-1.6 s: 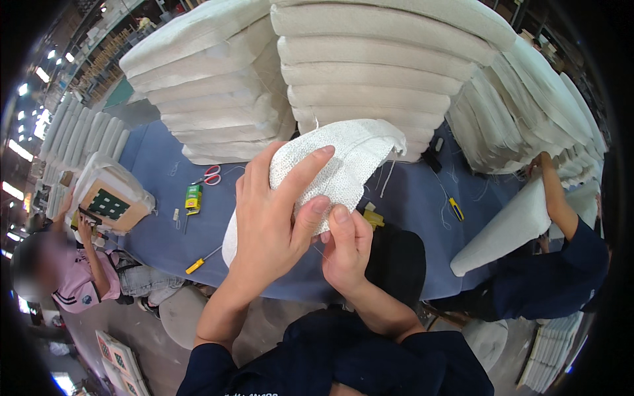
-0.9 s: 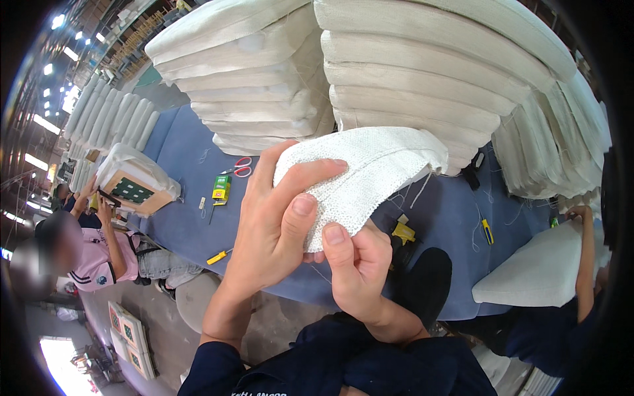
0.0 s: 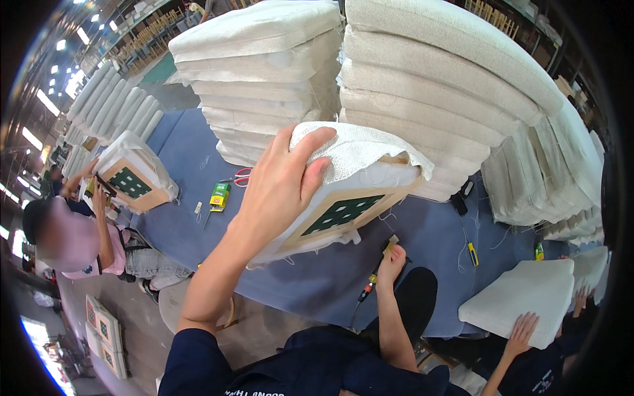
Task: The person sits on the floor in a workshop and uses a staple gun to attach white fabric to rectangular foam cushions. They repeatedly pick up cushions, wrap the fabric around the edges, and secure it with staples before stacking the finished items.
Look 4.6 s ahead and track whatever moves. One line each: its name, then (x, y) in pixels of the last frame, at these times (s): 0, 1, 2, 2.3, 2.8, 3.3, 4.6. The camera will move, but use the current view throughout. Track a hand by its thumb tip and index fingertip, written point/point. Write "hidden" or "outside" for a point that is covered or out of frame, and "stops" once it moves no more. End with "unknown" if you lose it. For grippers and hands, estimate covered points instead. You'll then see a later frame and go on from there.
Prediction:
white fabric-covered seat cushion: (337, 193) (352, 223) (331, 230) (332, 219) (296, 242) (339, 216) (363, 277)
yellow pneumatic staple gun: (380, 265) (391, 261) (362, 255) (410, 271) (407, 255) stops
small beige measuring card: (390, 247) (406, 285) (406, 285) hidden hidden hidden hidden
left hand: (317, 161)/(325, 133) (317, 174)/(329, 138) (307, 194)/(339, 153) (243, 211)/(265, 154) (212, 245)/(204, 200) (281, 245)/(268, 187) (377, 269)/(393, 220)
right hand: (384, 249)/(390, 244) (366, 252)/(384, 249) (333, 253)/(345, 229) (393, 263)/(397, 260) (355, 265)/(386, 221) (360, 210)/(397, 149) (455, 291)/(405, 265)

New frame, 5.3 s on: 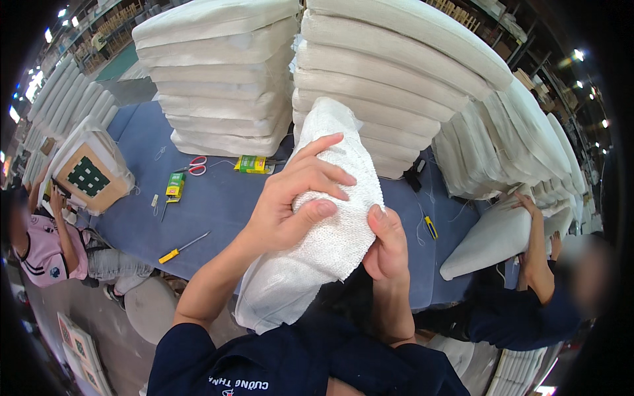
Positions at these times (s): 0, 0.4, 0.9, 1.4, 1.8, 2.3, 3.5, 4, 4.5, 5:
white fabric-covered seat cushion: (317, 218) (330, 214) (340, 213) (307, 207) (299, 213) (307, 167) (297, 224) (293, 227) (274, 220) (245, 200)
yellow pneumatic staple gun: (350, 265) (350, 265) (350, 265) (350, 265) (350, 265) (350, 265) (350, 265) (350, 265) (350, 265) (364, 229)
small beige measuring card: hidden hidden hidden hidden hidden hidden (355, 218) (348, 222) (379, 199) (330, 245)
left hand: (333, 219)/(341, 198) (347, 234)/(347, 201) (352, 260)/(348, 190) (295, 247)/(303, 165) (316, 260)/(286, 172) (284, 182)/(242, 121) (336, 251)/(300, 175) (341, 255)/(303, 176) (327, 233)/(291, 162) (266, 181)/(279, 142)
right hand: (375, 208)/(345, 195) (377, 208)/(348, 199) (378, 220)/(353, 205) (341, 241)/(333, 219) (324, 250)/(315, 230) (315, 226)/(313, 221) (346, 221)/(353, 229) (339, 226)/(353, 230) (372, 194)/(367, 198) (356, 226)/(367, 227)

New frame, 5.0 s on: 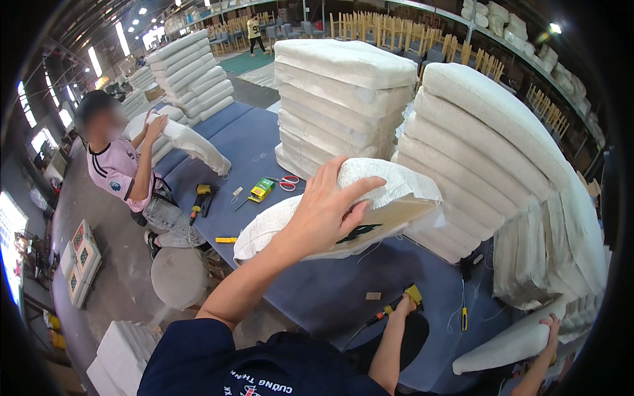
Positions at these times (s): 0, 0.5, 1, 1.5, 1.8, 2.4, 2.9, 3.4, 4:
white fabric-covered seat cushion: (342, 213) (360, 216) (366, 214) (358, 212) (308, 208) (347, 222) (367, 223) (352, 243) (354, 273)
yellow pneumatic staple gun: (409, 298) (414, 274) (381, 253) (389, 271) (395, 287) (389, 310) stops
left hand: (362, 207)/(383, 183) (358, 198)/(378, 175) (340, 202)/(379, 178) (318, 189)/(344, 163) (313, 227)/(334, 166) (339, 234)/(349, 167) (363, 238)/(369, 170) (321, 269)/(355, 209) (357, 293)/(390, 271)
right hand: (404, 294)/(412, 299) (403, 273)/(403, 273) (358, 253)/(370, 238) (368, 267)/(368, 270) (385, 285)/(407, 289) (363, 242)/(396, 194) (381, 236)/(415, 179) (370, 250)/(376, 226) (394, 340)/(385, 299)

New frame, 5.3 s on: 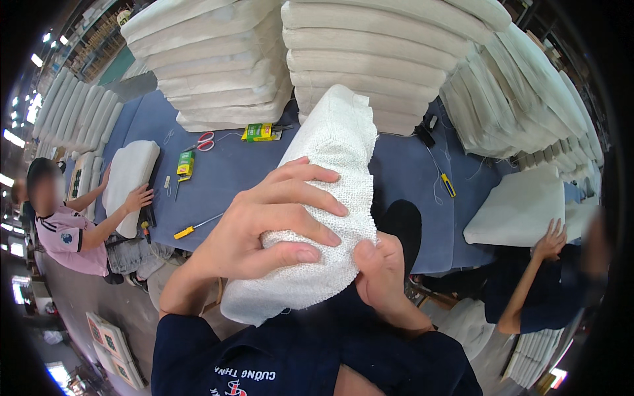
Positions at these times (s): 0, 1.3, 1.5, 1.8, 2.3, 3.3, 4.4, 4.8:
white fabric-covered seat cushion: (317, 208) (260, 222) (258, 218) (254, 216) (246, 183) (239, 220) (255, 236) (239, 205)
small beige measuring card: hidden hidden hidden hidden (342, 204) (282, 202) (290, 229) (362, 174)
left hand: (317, 269)/(326, 245) (261, 279)/(245, 163) (268, 279)/(236, 165) (260, 268)/(225, 159) (200, 218)/(145, 158) (296, 241)/(215, 174) (316, 258)/(237, 191) (257, 218)/(209, 159)
right hand: (353, 242)/(325, 233) (253, 279)/(246, 214) (260, 278)/(246, 216) (258, 270)/(238, 213) (340, 202)/(341, 198) (273, 198)/(265, 161) (286, 218)/(274, 190) (359, 167)/(373, 138)

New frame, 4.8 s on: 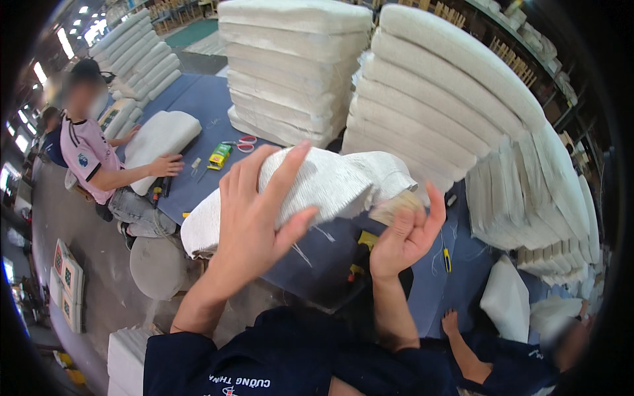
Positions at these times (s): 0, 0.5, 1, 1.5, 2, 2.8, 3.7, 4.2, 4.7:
white fabric-covered seat cushion: (302, 193) (278, 179) (295, 175) (288, 177) (287, 175) (217, 203) (291, 181) (291, 191) (303, 185)
yellow pneumatic staple gun: (365, 247) (369, 247) (381, 242) (334, 197) (339, 191) (389, 238) stops
small beige measuring card: (396, 208) (358, 258) stops
left hand: (309, 210)/(297, 148) (262, 133)/(267, 110) (282, 141)/(287, 105) (275, 147)/(295, 105) (266, 144)/(283, 108) (214, 213)/(206, 159) (262, 188)/(256, 140) (350, 214)/(380, 164) (352, 196)/(377, 160)
right hand: (393, 204)/(410, 187) (361, 248)/(382, 247) (370, 238)/(389, 234) (303, 208)/(308, 195) (309, 205)/(312, 206) (341, 237)/(345, 231) (376, 218)/(390, 209) (364, 219)/(356, 212) (383, 197)/(368, 199)

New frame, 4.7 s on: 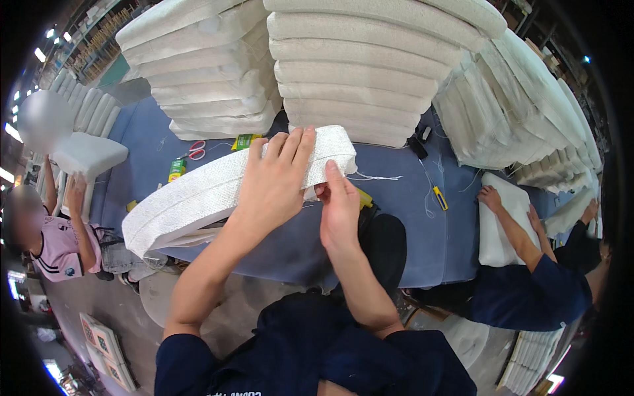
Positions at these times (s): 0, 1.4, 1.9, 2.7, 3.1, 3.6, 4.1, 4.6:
white fabric-covered seat cushion: (238, 190) (246, 180) (240, 174) (233, 165) (239, 153) (236, 154) (229, 162) (226, 157)
yellow pneumatic staple gun: (365, 201) (354, 202) (337, 145) (279, 171) (292, 160) (302, 145) (278, 165) (289, 149)
left hand: (297, 179)/(309, 130) (312, 115)/(316, 82) (298, 116)/(307, 78) (263, 84)/(269, 73) (271, 108)/(284, 77) (266, 121)/(288, 82) (244, 88)/(255, 80) (255, 114)/(268, 81)
right hand: (333, 167)/(318, 176) (347, 193)/(360, 199) (324, 147)/(324, 145) (269, 175)/(275, 163) (282, 167)/(289, 150) (284, 155)/(295, 138) (262, 172)/(269, 158) (274, 154)/(277, 146)

